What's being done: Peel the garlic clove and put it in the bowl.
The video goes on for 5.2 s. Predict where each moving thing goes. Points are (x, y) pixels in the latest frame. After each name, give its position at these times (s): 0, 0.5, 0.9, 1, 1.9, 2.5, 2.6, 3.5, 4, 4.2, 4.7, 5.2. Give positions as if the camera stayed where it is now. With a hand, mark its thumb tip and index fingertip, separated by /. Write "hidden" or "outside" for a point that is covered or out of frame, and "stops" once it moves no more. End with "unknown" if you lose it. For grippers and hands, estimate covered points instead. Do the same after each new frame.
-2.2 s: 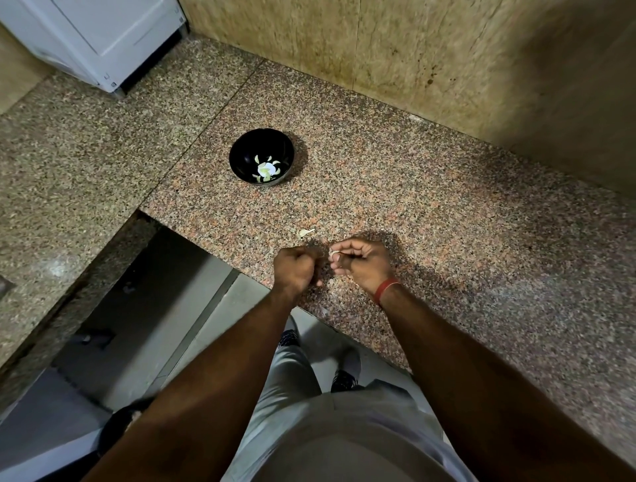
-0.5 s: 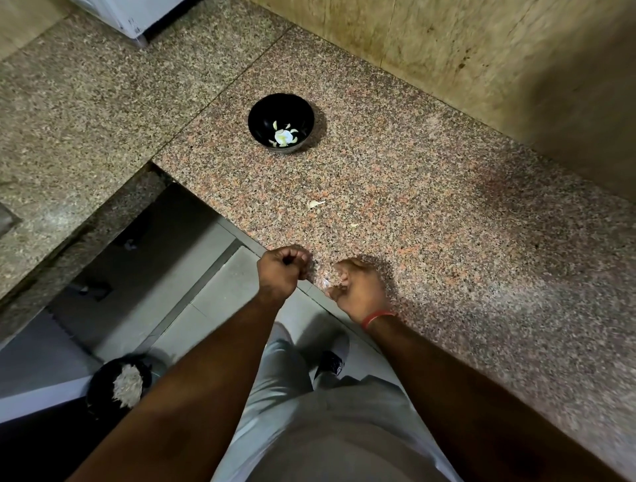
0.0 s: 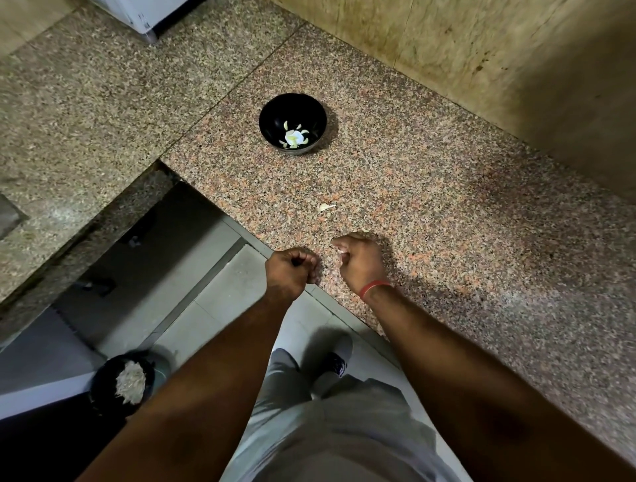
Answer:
bunch of garlic peels: (338, 251) (321, 261) (284, 280) (272, 286) (180, 332) (70, 402) (76, 401) (103, 403) hidden hidden hidden hidden
left hand: (309, 264)/(313, 267) (310, 263)/(315, 264) (310, 264)/(316, 264) (309, 266)/(315, 266) (149, 362)/(154, 359) (73, 409)/(75, 403) (80, 414)/(76, 408) (87, 417)/(95, 404) (80, 411)/(85, 400) (73, 410)/(77, 402) (51, 378)/(47, 355) (249, 260)/(246, 231)
right hand: (351, 263)/(335, 242) (345, 269)/(321, 259) (347, 283)/(332, 280) (350, 293)/(335, 288) (168, 349)/(169, 337) (77, 394)/(74, 389) (85, 394)/(82, 389) (109, 397)/(99, 394) (100, 393)/(86, 388) (83, 393)/(71, 385) (73, 355)/(66, 333) (268, 253)/(262, 221)

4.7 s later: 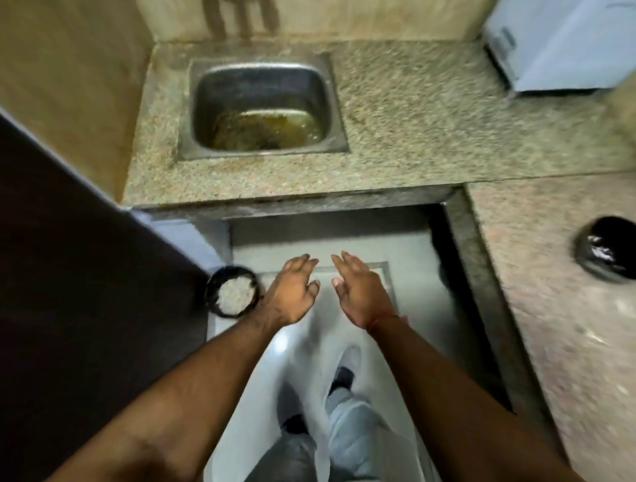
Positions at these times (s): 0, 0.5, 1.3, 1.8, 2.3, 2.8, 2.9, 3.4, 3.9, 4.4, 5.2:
white garlic clove: (601, 338) (601, 338) (601, 338) (601, 338) (601, 338) (595, 346) (599, 346) (607, 350) (610, 354) (610, 356) (608, 349)
left hand: (323, 282)/(321, 261) (560, 341)/(558, 312) (618, 353)/(615, 332) (578, 302)/(583, 283) (595, 321)/(590, 311) (586, 342)/(594, 343) (590, 349)/(597, 347) (600, 357)/(603, 350) (604, 357)/(606, 351) (605, 348)/(602, 356) (598, 349)/(601, 352)
right hand: (342, 279)/(342, 257) (575, 348)/(583, 317) outside outside outside/(630, 310) (597, 351)/(594, 344) (598, 354)/(601, 349) (607, 360)/(605, 357) (603, 362)/(606, 356) (608, 361)/(609, 357) (610, 359)/(608, 355)

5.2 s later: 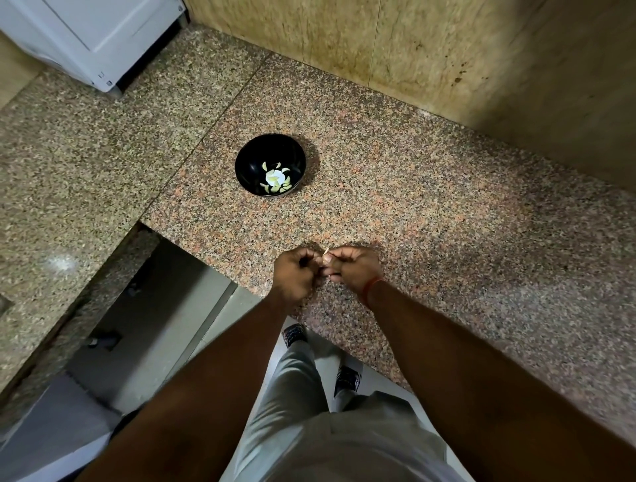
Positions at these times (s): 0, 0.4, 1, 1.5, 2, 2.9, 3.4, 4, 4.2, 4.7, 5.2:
white garlic clove: (325, 254) (326, 256) (322, 257) (325, 258) hidden hidden hidden (316, 263) (324, 255) (331, 260) (334, 289)
garlic piece with dry stem: hidden hidden hidden hidden hidden hidden hidden hidden (311, 263) (316, 249) (317, 253)
left hand: (318, 263)/(322, 263) (322, 257)/(324, 260) (320, 263)/(323, 262) (321, 258)/(321, 260) (317, 256)/(320, 256) (302, 267)/(310, 271) (302, 269)/(311, 270) (304, 263)/(311, 268) (302, 252)/(308, 256) (308, 256)/(314, 253) (327, 297)/(327, 289)
right hand: (328, 264)/(328, 259) (333, 273)/(329, 262) (329, 268)/(326, 264) (329, 269)/(324, 268) (326, 269)/(322, 274) (319, 273)/(316, 274) (317, 278)/(314, 276) (316, 270)/(320, 275) (327, 257)/(326, 260) (335, 272)/(335, 267) (338, 297)/(333, 287)

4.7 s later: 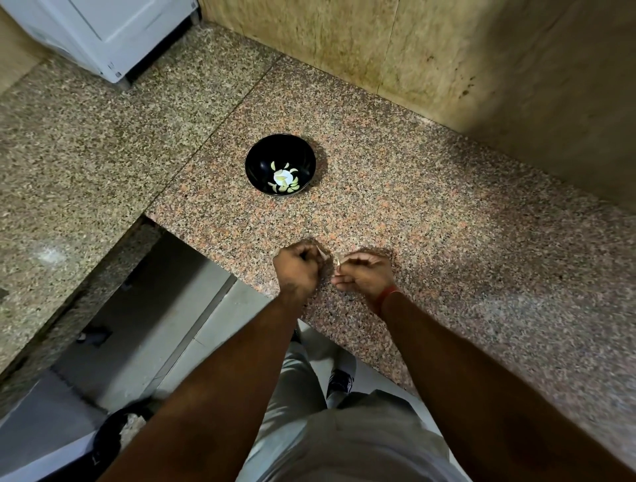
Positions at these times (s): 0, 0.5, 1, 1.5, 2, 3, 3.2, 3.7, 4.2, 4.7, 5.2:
white garlic clove: (337, 261) (339, 291) (339, 304) (340, 303) (338, 302) hidden hidden hidden hidden (339, 297) (336, 300)
left hand: (315, 256)/(321, 254) (333, 297)/(333, 289) (329, 305)/(340, 305) (332, 302)/(334, 308) (329, 302)/(333, 310) (324, 308)/(334, 309) (326, 305)/(333, 305) (324, 303)/(331, 306) (326, 304)/(332, 305) stops
right hand: (342, 272)/(341, 268) (343, 297)/(339, 288) (346, 307)/(340, 306) (345, 308)/(340, 305) (341, 308)/(339, 304) (348, 309)/(342, 309) (350, 310)/(344, 311) (350, 313)/(346, 311) (350, 315)/(345, 311) (344, 301)/(340, 297) (342, 303)/(336, 295)

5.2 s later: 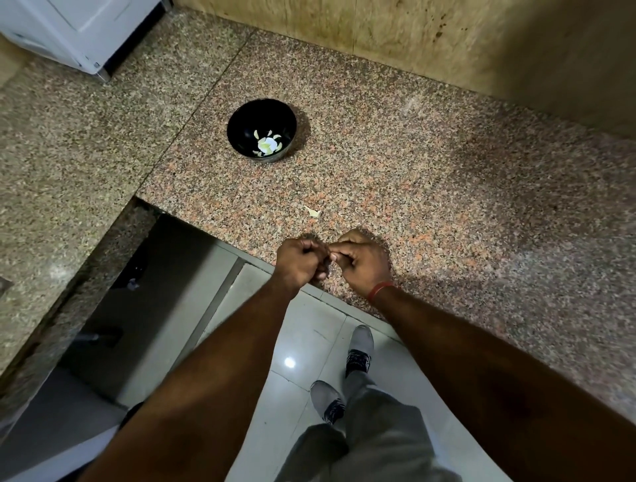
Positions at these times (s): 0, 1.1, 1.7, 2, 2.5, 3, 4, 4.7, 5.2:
white garlic clove: (330, 252) (336, 236) (340, 234) (345, 226) (348, 235) (352, 234) (357, 233) (354, 228) (352, 225)
left hand: (324, 254)/(326, 259) (335, 237)/(336, 241) (335, 237)/(338, 241) (327, 236)/(330, 240) (332, 241)/(337, 244) (347, 243)/(348, 242) (352, 244)/(351, 244) (349, 235)/(348, 240) (350, 230)/(351, 233)
right hand: (336, 254)/(329, 248) (341, 244)/(336, 229) (343, 241)/(344, 229) (349, 225)/(348, 220) (354, 238)/(351, 230) (356, 240)/(354, 233) (358, 240)/(357, 231) (357, 232)/(354, 225) (355, 231)/(353, 221)

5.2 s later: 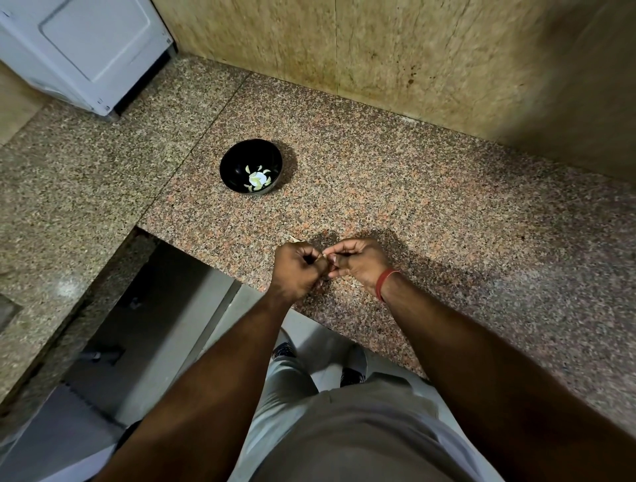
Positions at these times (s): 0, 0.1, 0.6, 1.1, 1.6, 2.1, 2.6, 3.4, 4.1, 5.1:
white garlic clove: (327, 257) (327, 257) (329, 256) (325, 251) (322, 249) (325, 244) (327, 244) (323, 247) (326, 248) (328, 241)
left hand: (325, 261)/(326, 265) (325, 262)/(325, 266) (324, 261)/(325, 264) (319, 257)/(319, 259) (321, 254)/(319, 258) (315, 250)/(317, 253) (317, 250)/(321, 253) (316, 249)/(319, 254) (325, 256)/(320, 250) (320, 256)/(320, 246)
right hand: (330, 263)/(328, 254) (330, 264)/(328, 255) (332, 261)/(328, 253) (327, 256)/(325, 246) (323, 251)/(326, 246) (327, 250)/(327, 240) (333, 249)/(330, 239) (330, 253)/(328, 241) (334, 253)/(333, 246) (336, 247)/(336, 241)

